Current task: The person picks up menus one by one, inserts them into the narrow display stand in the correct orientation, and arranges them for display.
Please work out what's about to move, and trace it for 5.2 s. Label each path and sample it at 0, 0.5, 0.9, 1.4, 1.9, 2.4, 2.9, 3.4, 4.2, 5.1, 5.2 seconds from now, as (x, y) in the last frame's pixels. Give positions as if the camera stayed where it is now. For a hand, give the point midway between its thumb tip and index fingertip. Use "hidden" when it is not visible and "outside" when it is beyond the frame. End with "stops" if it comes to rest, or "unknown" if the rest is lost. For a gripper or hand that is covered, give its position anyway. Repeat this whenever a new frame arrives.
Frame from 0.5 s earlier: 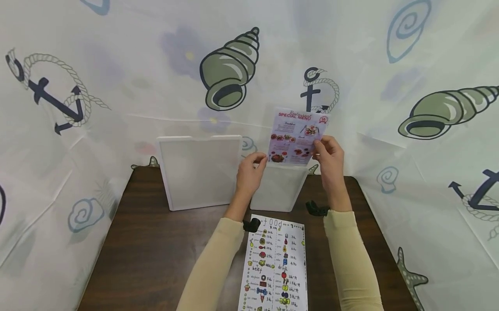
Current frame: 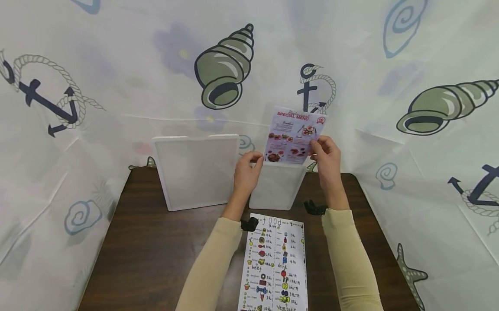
small pink special menu sheet: (293, 137) (293, 140) (293, 140) (291, 147) (290, 150) (289, 155) (288, 157) (287, 161) (285, 166) (283, 174) (282, 175)
left hand: (257, 157) (262, 146) (262, 146) (263, 146) (264, 144) (264, 145) (264, 144) (264, 148) (265, 142) (262, 151) (260, 153)
right hand: (305, 139) (305, 141) (305, 142) (307, 142) (307, 142) (308, 143) (308, 141) (309, 141) (305, 145) (301, 155) (300, 156)

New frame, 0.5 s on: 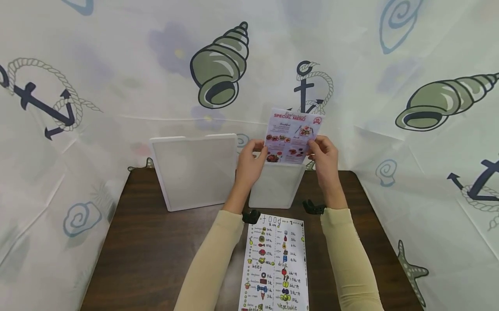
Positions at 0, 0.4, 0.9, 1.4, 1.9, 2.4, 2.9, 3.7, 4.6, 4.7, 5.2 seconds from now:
small pink special menu sheet: (291, 138) (290, 139) (289, 145) (288, 148) (287, 154) (286, 156) (285, 160) (283, 164) (281, 173) (280, 174) (277, 179)
left hand: (260, 145) (260, 145) (261, 145) (261, 143) (262, 144) (262, 143) (262, 147) (262, 141) (259, 150) (258, 152) (257, 157)
right hand: (303, 140) (303, 140) (305, 140) (305, 140) (305, 141) (306, 139) (306, 139) (302, 143) (299, 153) (298, 154) (295, 159)

